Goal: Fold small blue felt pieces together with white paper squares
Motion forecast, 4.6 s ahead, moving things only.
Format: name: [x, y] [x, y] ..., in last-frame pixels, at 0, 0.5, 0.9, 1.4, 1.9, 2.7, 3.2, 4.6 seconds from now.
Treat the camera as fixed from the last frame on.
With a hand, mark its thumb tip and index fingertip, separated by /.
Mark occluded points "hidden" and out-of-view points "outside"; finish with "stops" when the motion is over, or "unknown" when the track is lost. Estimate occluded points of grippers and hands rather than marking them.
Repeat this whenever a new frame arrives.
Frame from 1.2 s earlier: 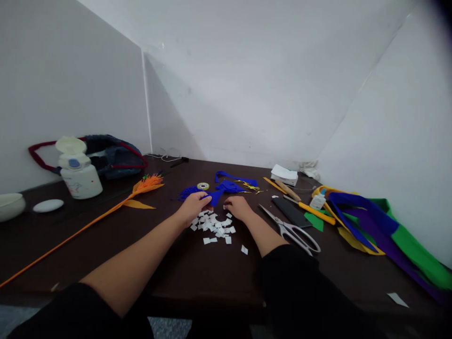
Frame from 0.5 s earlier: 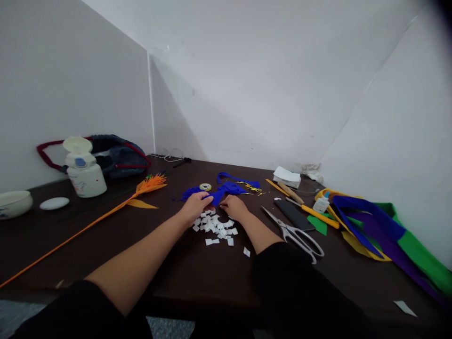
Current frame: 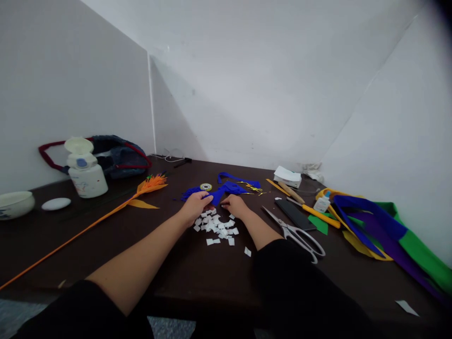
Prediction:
right hand: [224, 206]/[221, 204] [225, 197]/[223, 197] [224, 198]/[221, 197] [222, 198]/[220, 197] [222, 198]/[221, 199] [223, 201]/[221, 200] [232, 191]/[231, 194] [226, 198]/[219, 198]

